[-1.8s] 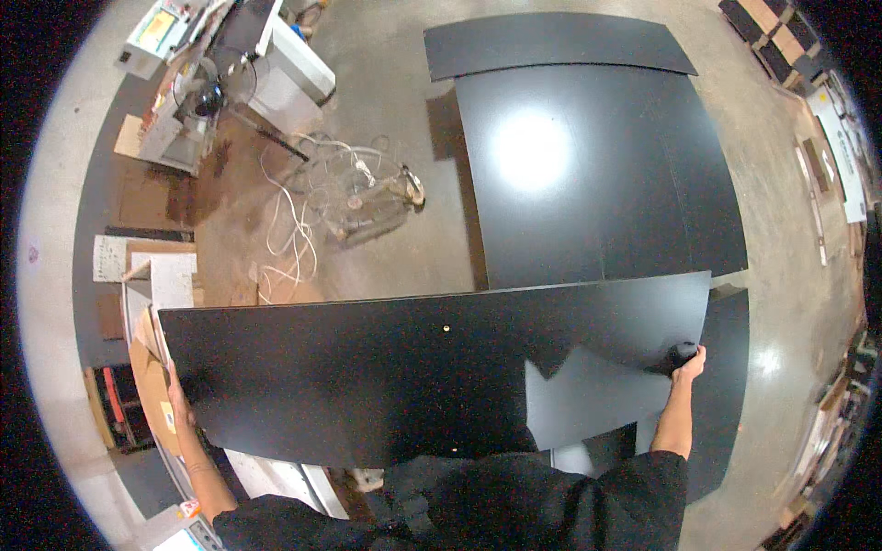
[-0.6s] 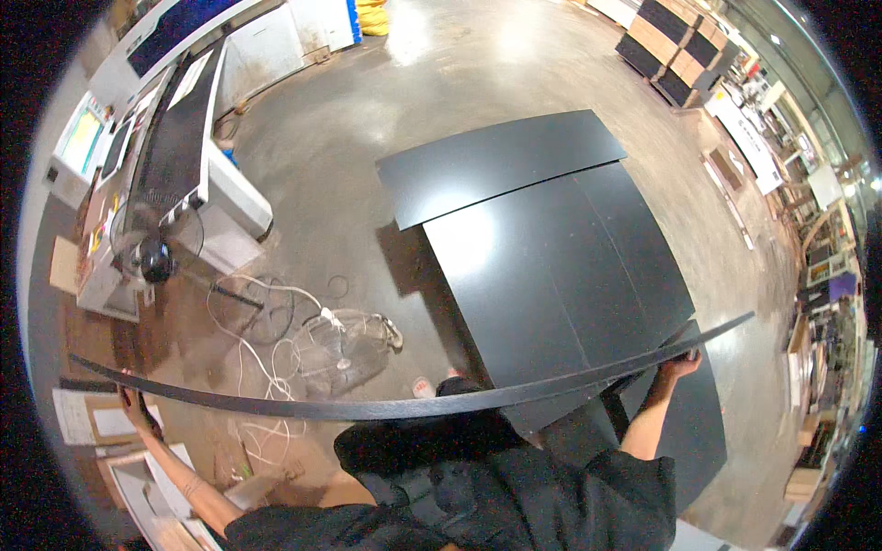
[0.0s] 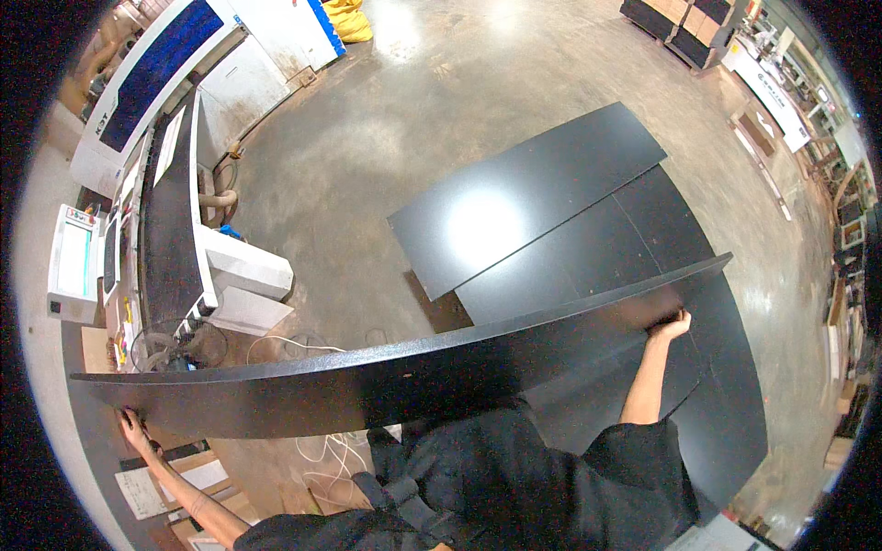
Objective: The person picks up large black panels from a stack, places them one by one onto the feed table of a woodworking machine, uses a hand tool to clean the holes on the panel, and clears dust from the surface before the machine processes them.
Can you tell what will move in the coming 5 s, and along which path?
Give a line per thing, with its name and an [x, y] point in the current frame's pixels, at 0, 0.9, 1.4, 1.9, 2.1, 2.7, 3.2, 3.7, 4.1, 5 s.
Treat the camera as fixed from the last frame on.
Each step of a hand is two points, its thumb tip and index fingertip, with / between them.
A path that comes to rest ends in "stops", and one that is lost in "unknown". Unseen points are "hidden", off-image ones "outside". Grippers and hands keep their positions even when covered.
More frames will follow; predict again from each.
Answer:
long black panel: [420, 383] [391, 219] [424, 225] [438, 235] [451, 251] [484, 219] [505, 193] [510, 183] [515, 186] [500, 188]
left hand: [121, 411]/[115, 406] [196, 311]/[192, 328] [252, 310]/[257, 325] [287, 322]/[286, 341] [294, 327]/[296, 344] [344, 320]/[335, 316] [375, 307]/[364, 301] [393, 285]/[384, 279] [396, 282]/[392, 278] [383, 228]/[381, 221]
right hand: [681, 306]/[672, 297] [644, 242]/[639, 246] [614, 224]/[613, 228] [611, 217]/[620, 213] [605, 265]/[624, 267] [546, 266]/[566, 272] [557, 241]/[569, 246] [575, 225]/[586, 232] [581, 225]/[591, 232] [466, 298]/[473, 298]

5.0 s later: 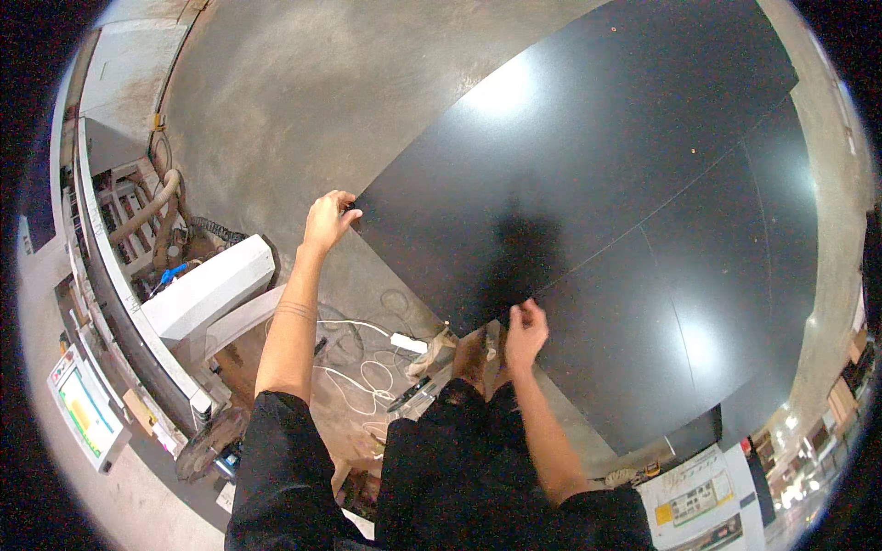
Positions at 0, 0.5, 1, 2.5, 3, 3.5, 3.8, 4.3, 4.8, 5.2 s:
left hand: [359, 213]/[351, 198] [357, 209]/[350, 198] [354, 207]/[350, 196] [402, 178]/[388, 157] [411, 330]/[397, 320] [393, 451]/[393, 450] [470, 462]/[473, 458] [565, 467]/[570, 459] [609, 434]/[615, 426] [588, 473]/[589, 464]
right hand: [517, 306]/[527, 301] [490, 320]/[497, 319] [473, 327]/[491, 319] [619, 212]/[639, 214] [621, 311]/[622, 314] [577, 320]/[574, 314] [597, 273]/[598, 271] [487, 277]/[490, 277] [458, 431]/[458, 419] [485, 524]/[486, 520]

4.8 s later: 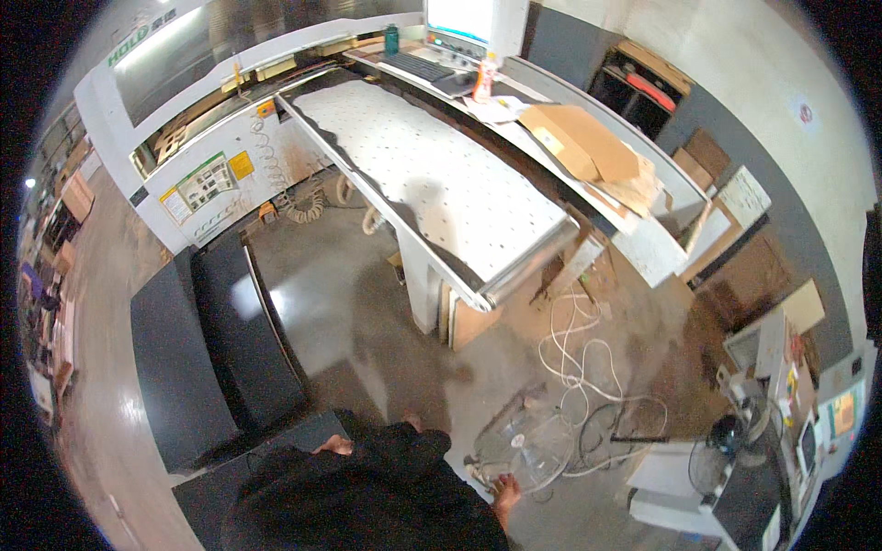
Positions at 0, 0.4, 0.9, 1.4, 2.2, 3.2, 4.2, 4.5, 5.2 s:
left hand: [355, 445]/[351, 450] [360, 383]/[361, 389] [351, 403]/[352, 411] [343, 376]/[345, 384] [287, 313]/[293, 320] [270, 298]/[270, 305] [270, 259]/[269, 263] [256, 255]/[256, 259] [247, 258]/[247, 261]
right hand: [509, 476]/[507, 473] [489, 371]/[487, 367] [479, 259]/[476, 254] [425, 220]/[421, 216] [311, 193]/[307, 192] [286, 168]/[283, 168] [306, 204]/[312, 206] [310, 202]/[315, 203] [296, 159]/[297, 161]

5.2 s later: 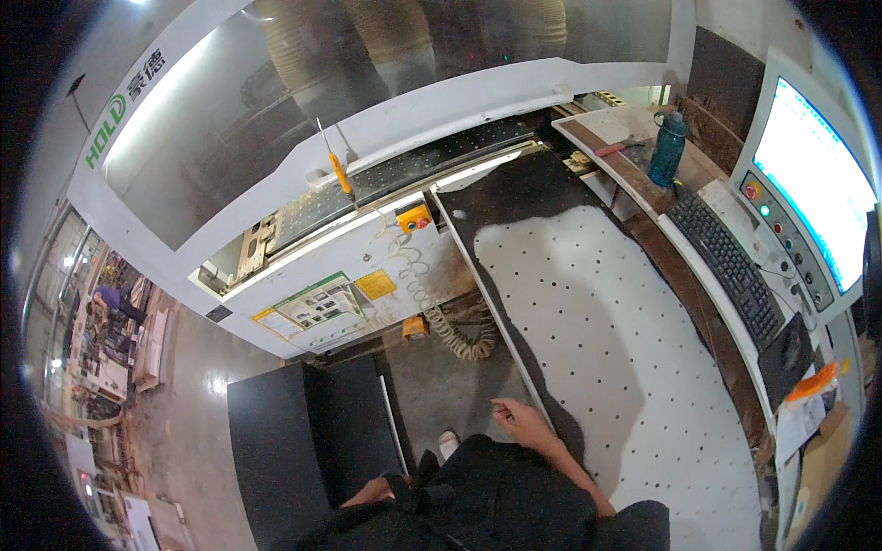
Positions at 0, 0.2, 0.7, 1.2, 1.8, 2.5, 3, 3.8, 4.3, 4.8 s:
left hand: [400, 493]/[399, 489] [419, 458]/[420, 454] [481, 480]/[499, 468] [492, 468]/[505, 463] [507, 459]/[510, 455] [495, 455]/[506, 448] [493, 453]/[491, 451] stops

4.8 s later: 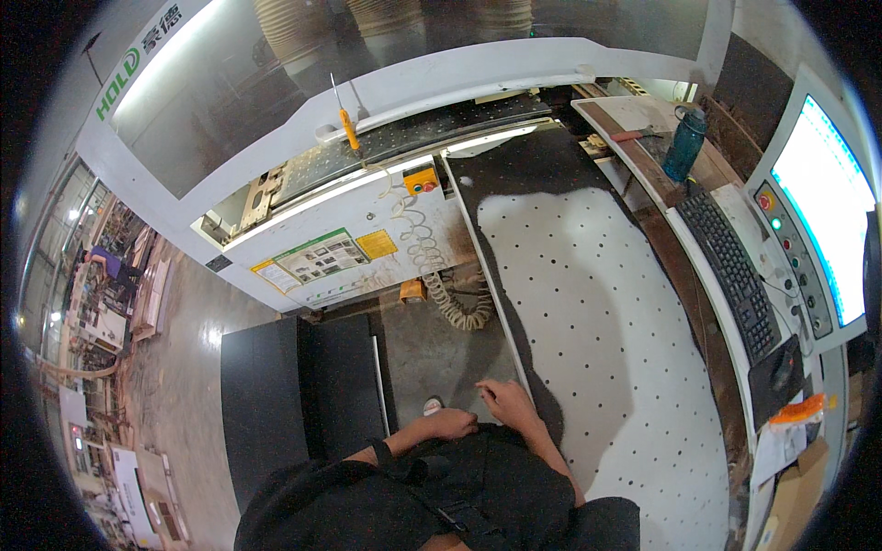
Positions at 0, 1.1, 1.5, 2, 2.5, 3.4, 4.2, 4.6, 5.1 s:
left hand: [475, 430]/[469, 426] [474, 428]/[470, 424] [475, 429]/[470, 423] [474, 357]/[467, 353] [483, 358]/[489, 357] [468, 361]/[467, 363] [469, 358]/[474, 364] [453, 376]/[462, 362] [457, 380]/[462, 364]
right hand: [485, 391]/[482, 384] [485, 392]/[482, 385] [485, 391]/[483, 384] [487, 393]/[483, 384] [489, 389]/[488, 380] [482, 389]/[484, 366] [479, 386]/[479, 369] [482, 396]/[483, 377] [479, 398]/[481, 381]

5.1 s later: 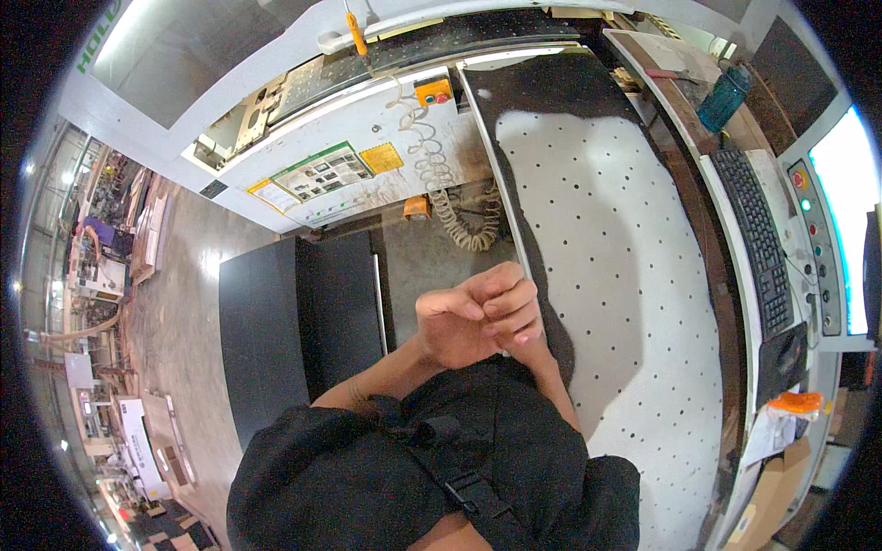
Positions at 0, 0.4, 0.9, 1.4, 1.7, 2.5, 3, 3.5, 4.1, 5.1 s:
long black panel: hidden hidden hidden hidden [566, 60] [566, 60] [663, 273] [664, 282] [677, 252] [517, 167]
brown wooden backing board: hidden hidden hidden hidden [545, 95] [545, 95] [574, 286] [560, 282] [582, 271] [672, 268]
left hand: [479, 313]/[484, 293] [480, 315]/[483, 299] [480, 310]/[480, 302] [473, 319]/[470, 305] [454, 293]/[471, 302] [439, 255]/[462, 290] [550, 271]/[559, 309] [601, 313]/[603, 339] [559, 310]/[568, 265] [492, 247]/[485, 238]
right hand: [488, 327]/[491, 308] [488, 327]/[490, 310] [490, 325]/[492, 312] [492, 329]/[493, 327] [496, 331]/[495, 328] [505, 326]/[504, 309] [657, 497]/[654, 515] [647, 514]/[635, 531] [642, 455]/[648, 474] [522, 440]/[529, 449]

